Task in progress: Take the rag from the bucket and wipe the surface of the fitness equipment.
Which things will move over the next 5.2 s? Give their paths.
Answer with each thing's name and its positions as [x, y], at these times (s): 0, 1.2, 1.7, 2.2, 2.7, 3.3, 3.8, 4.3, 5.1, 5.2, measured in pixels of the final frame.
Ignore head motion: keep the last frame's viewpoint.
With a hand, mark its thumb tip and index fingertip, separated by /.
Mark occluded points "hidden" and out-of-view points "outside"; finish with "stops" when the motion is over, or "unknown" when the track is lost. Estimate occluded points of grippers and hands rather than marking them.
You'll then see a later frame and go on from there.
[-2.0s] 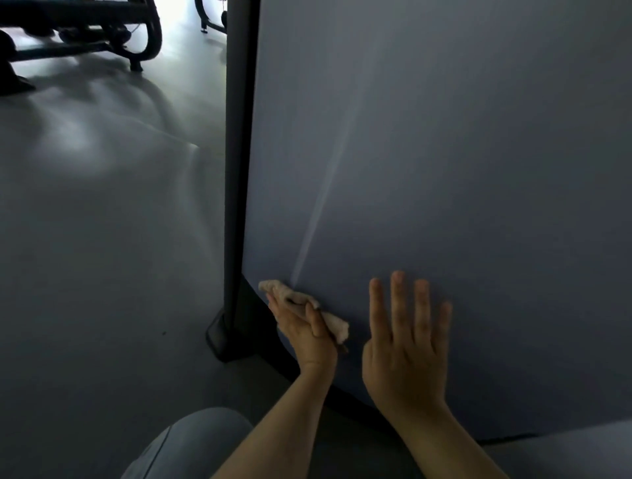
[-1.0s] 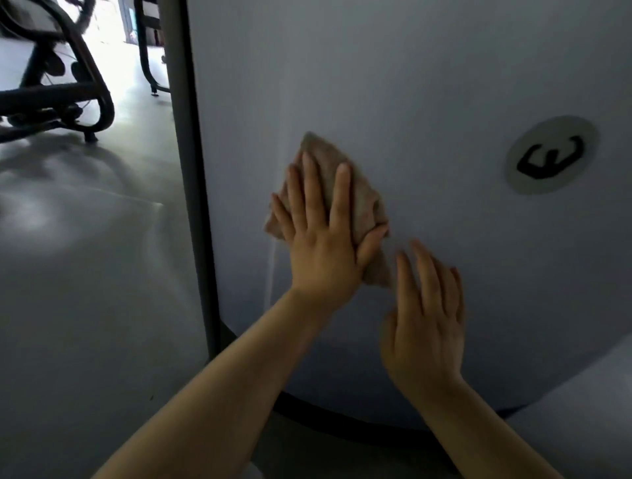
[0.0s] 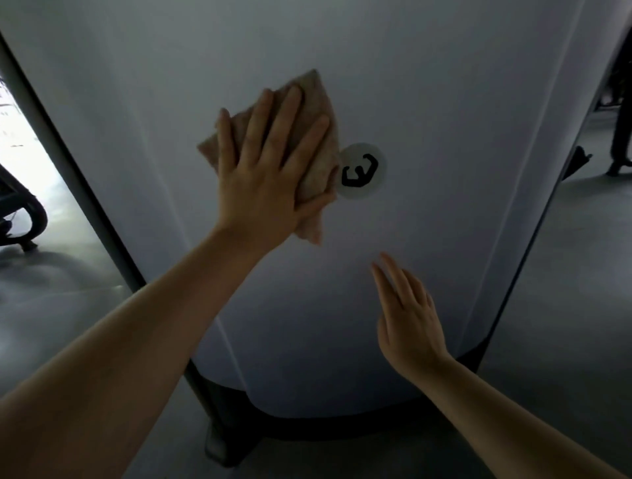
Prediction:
beige cloth rag: [286, 148] [416, 308] [415, 313] [472, 280] [500, 263] [494, 283] [509, 285] [526, 256] [483, 298] [501, 286]
left hand: [330, 180]/[314, 112] [388, 251]/[409, 234] [403, 245]/[427, 233] [448, 241]/[462, 232] [478, 247]/[480, 246] [472, 251]/[478, 248] [499, 248]/[504, 240] [489, 262]/[496, 254] [494, 268]/[486, 261] [491, 272]/[484, 263]
right hand: [387, 310]/[377, 262] [401, 310]/[435, 282] [390, 320]/[403, 294] [441, 280]/[481, 267] [464, 271]/[505, 258] [495, 272]/[525, 267] [504, 277]/[529, 271] [513, 260]/[535, 245] [474, 296]/[502, 299] [469, 290]/[503, 282]

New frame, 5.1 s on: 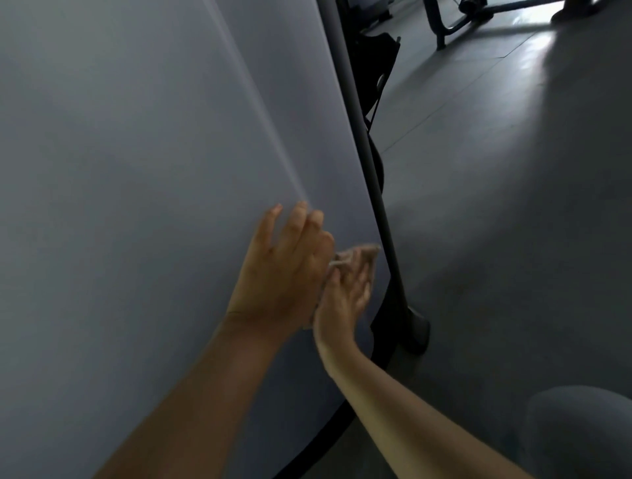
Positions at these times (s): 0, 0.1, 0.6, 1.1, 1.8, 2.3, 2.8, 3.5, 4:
beige cloth rag: [348, 261] [348, 247] [367, 350] [330, 298] [335, 351] [313, 332] [346, 387] [297, 397] [268, 427]
left hand: [317, 241]/[315, 230] [319, 247]/[313, 233] [293, 344]/[308, 321] [277, 366]/[279, 337] [244, 427]/[257, 375] [237, 438]/[244, 393] [251, 465]/[250, 416] outside/[206, 462] outside/[226, 476]
right hand: [336, 267]/[368, 248] [315, 275]/[349, 240] [368, 320]/[361, 334] [306, 319]/[341, 280] [325, 315]/[333, 317] [321, 366]/[288, 356] [349, 381]/[324, 372] [319, 399]/[284, 428] [296, 413]/[263, 451]

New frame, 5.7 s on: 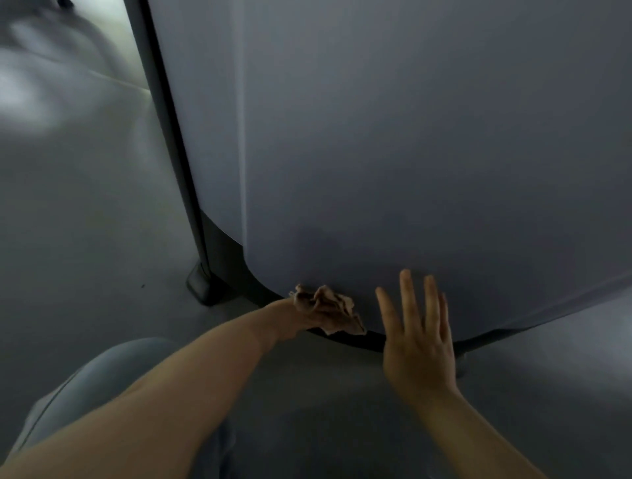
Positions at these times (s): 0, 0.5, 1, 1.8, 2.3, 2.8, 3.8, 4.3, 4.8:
beige cloth rag: hidden [318, 209] [328, 305] [306, 295] [230, 243] [288, 289] [244, 258] [260, 280] [264, 286]

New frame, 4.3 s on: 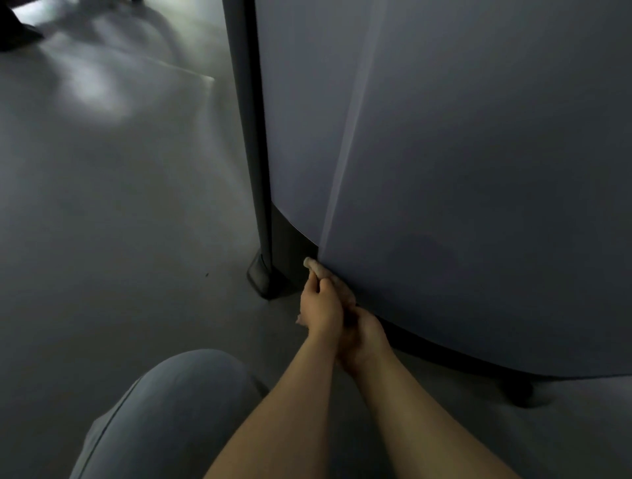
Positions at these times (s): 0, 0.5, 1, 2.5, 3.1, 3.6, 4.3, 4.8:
beige cloth rag: [332, 282] [336, 290] [370, 313] [408, 340] [444, 353] [561, 380] outside outside
left hand: [324, 279]/[322, 261] [328, 285]/[329, 267] [359, 316]/[372, 306] [383, 333]/[389, 322] [409, 346]/[422, 334] [493, 380]/[503, 351] outside outside
right hand: [341, 304]/[322, 298] [339, 301]/[321, 299] [384, 327]/[367, 317] [424, 338]/[403, 324] [461, 350]/[441, 340] [589, 383]/[585, 371] outside/[628, 374] outside

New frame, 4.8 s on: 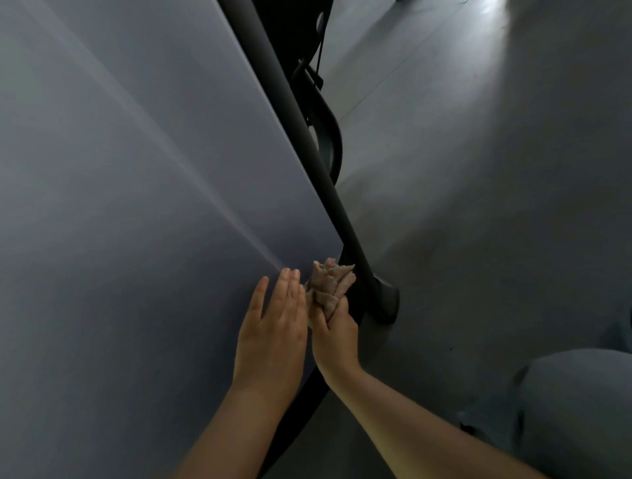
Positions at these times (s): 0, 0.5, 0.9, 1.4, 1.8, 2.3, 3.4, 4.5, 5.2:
beige cloth rag: [330, 282] [356, 237] [301, 141] [336, 199] [334, 202] outside hidden hidden hidden
left hand: [307, 323]/[302, 273] [307, 321]/[315, 267] [212, 176]/[214, 196] [189, 196]/[180, 194] [181, 202]/[177, 195] outside unknown
right hand: [313, 300]/[316, 296] [347, 243]/[343, 243] [295, 167]/[295, 184] [324, 215]/[329, 229] [311, 200]/[318, 219] outside unknown

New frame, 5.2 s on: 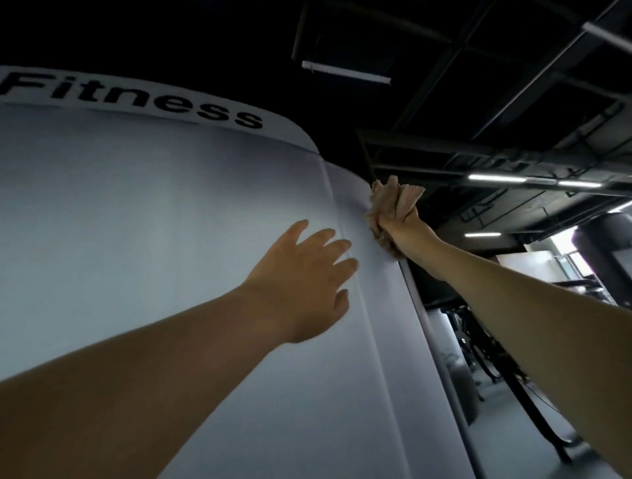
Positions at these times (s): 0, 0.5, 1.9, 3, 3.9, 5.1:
beige cloth rag: [392, 209] [449, 380] outside outside outside outside
left hand: [356, 284]/[367, 243] [398, 433]/[402, 390] outside outside outside outside
right hand: [371, 209]/[377, 206] [430, 384]/[433, 387] outside outside outside outside

